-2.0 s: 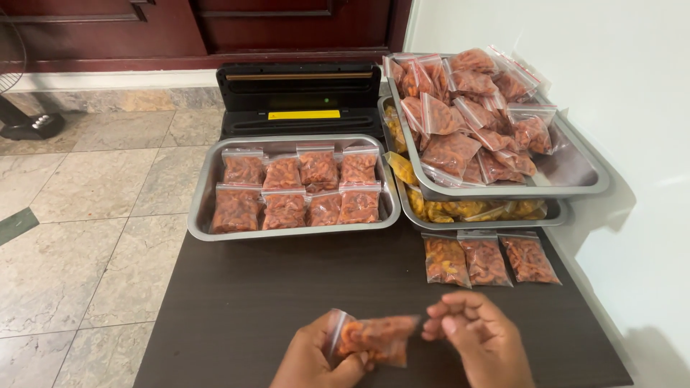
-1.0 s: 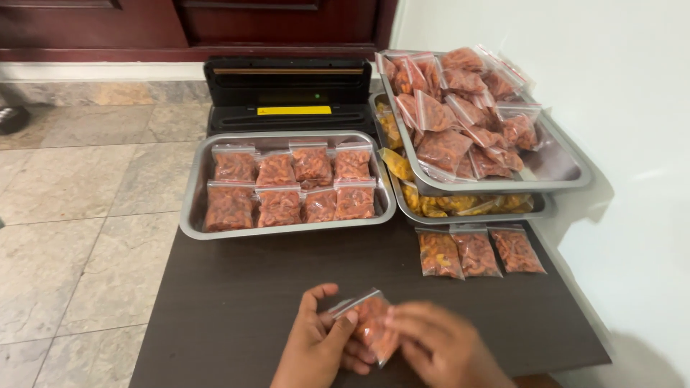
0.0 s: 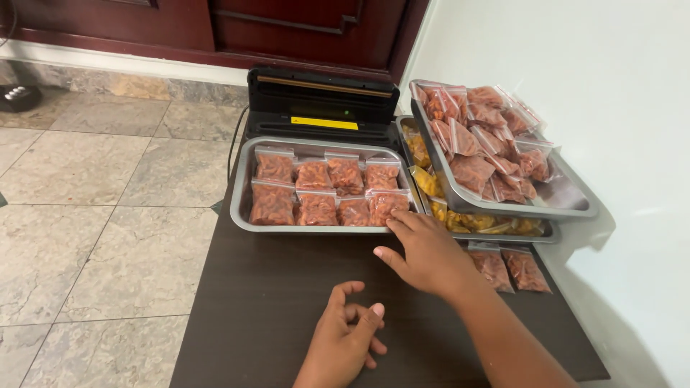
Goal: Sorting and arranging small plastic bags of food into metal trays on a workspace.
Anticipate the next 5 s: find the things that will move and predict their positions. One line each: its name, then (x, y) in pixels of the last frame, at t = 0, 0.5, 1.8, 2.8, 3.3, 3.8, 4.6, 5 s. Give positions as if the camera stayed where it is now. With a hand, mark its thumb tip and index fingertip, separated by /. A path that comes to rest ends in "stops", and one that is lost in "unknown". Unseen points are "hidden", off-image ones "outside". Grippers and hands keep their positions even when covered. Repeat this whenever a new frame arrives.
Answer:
small zip bag of red food: (491, 268) (491, 268) (491, 268) (480, 308) (395, 331) (395, 351) (399, 349) (403, 338)
left hand: (380, 305)/(365, 288) (380, 306)/(365, 290) (377, 315)/(373, 310) unknown
right hand: (379, 250)/(389, 219) (358, 244)/(367, 220) (453, 323)/(459, 284) (460, 329)/(484, 325) (398, 349)/(406, 348) (408, 373)/(406, 381) (407, 356)/(408, 343) (419, 331)/(409, 324)

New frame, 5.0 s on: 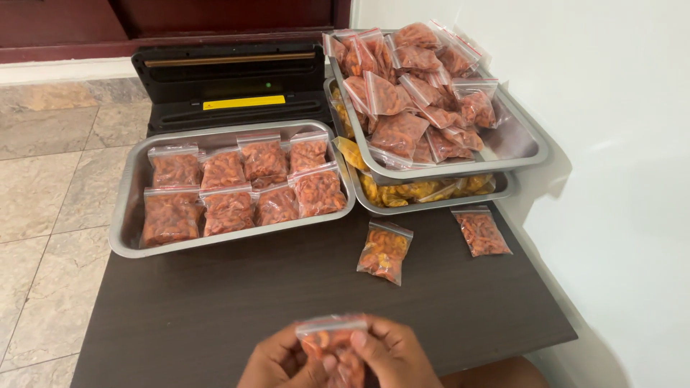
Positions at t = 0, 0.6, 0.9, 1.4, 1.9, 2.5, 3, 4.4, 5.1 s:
small zip bag of red food: (335, 347) (322, 339) (319, 345) (317, 336) (312, 340) (309, 328) (329, 337) (277, 203) (277, 203)
small zip bag of yellow-orange food: (385, 251) (385, 251) (385, 251) (385, 251) (385, 251) (385, 251) (385, 251) (375, 259) (332, 334)
left hand: (333, 355)/(337, 329) (288, 330)/(251, 293) (252, 325)/(224, 295) (317, 367)/(285, 370) (275, 370)/(273, 359) (292, 336)/(267, 299) (319, 355)/(297, 286) (378, 323)/(374, 285) (324, 365)/(312, 356)
right hand: (351, 338)/(346, 327) (341, 372)/(339, 367) (336, 382)/(343, 373) (337, 357)/(336, 352) (326, 367)/(317, 329) outside/(300, 362) (372, 338)/(367, 309) (402, 317)/(396, 281) (352, 356)/(355, 338)

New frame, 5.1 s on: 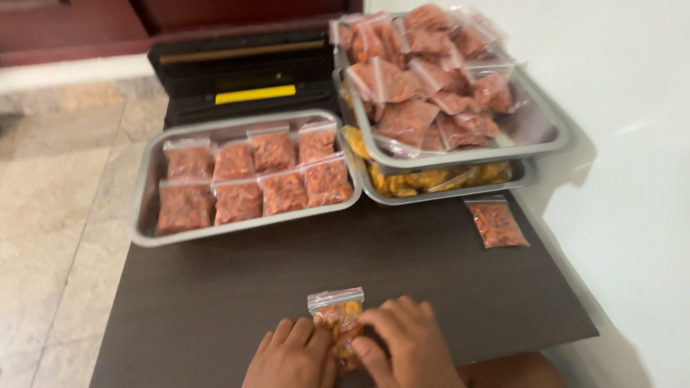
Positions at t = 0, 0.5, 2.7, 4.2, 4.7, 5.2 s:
small zip bag of yellow-orange food: (340, 321) (347, 323) (307, 339) (179, 202) stops
small zip bag of red food: (496, 222) (496, 222) (496, 222) (479, 224) (352, 294) (342, 348)
left hand: (333, 351)/(321, 342) (352, 363)/(327, 361) (307, 332)/(298, 341) (184, 237)/(187, 227) (276, 305)/(266, 296) (290, 310)/(295, 282)
right hand: (356, 343)/(361, 325) (363, 333)/(369, 317) (394, 313)/(395, 275) (455, 265)/(471, 223) (341, 316)/(350, 315) (355, 378)/(357, 376)

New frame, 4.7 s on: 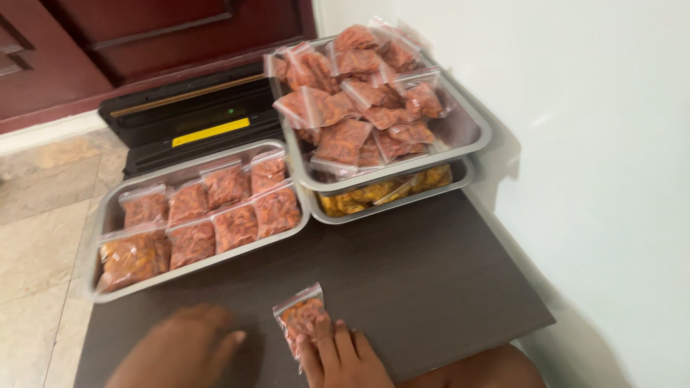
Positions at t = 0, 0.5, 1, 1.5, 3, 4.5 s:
small zip bag of red food: (304, 320) (291, 378) (307, 340) (303, 334) (320, 303) (324, 382)
left hand: (240, 339)/(231, 332) (253, 343)/(259, 313) (256, 341)/(266, 325) (253, 341)/(265, 328) (256, 343)/(264, 329) (316, 352)/(310, 355)
right hand: (298, 343)/(306, 341) outside outside/(310, 319) outside/(306, 316) (301, 371)/(313, 295) (313, 342)/(311, 347)

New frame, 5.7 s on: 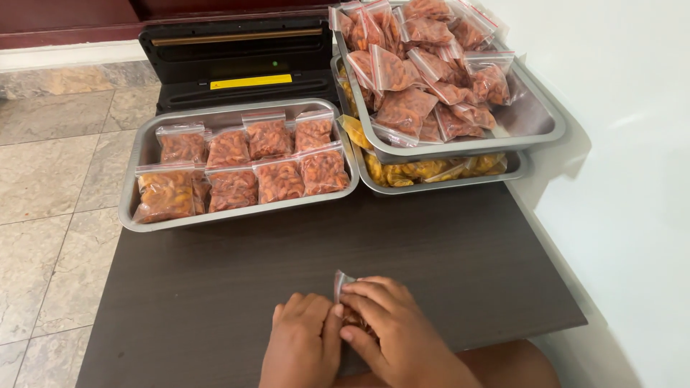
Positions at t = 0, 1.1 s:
small zip bag of red food: (355, 308) (339, 314)
left hand: (336, 310)/(333, 327) (307, 290)/(312, 312)
right hand: (344, 332)/(342, 294) (340, 343)/(346, 272)

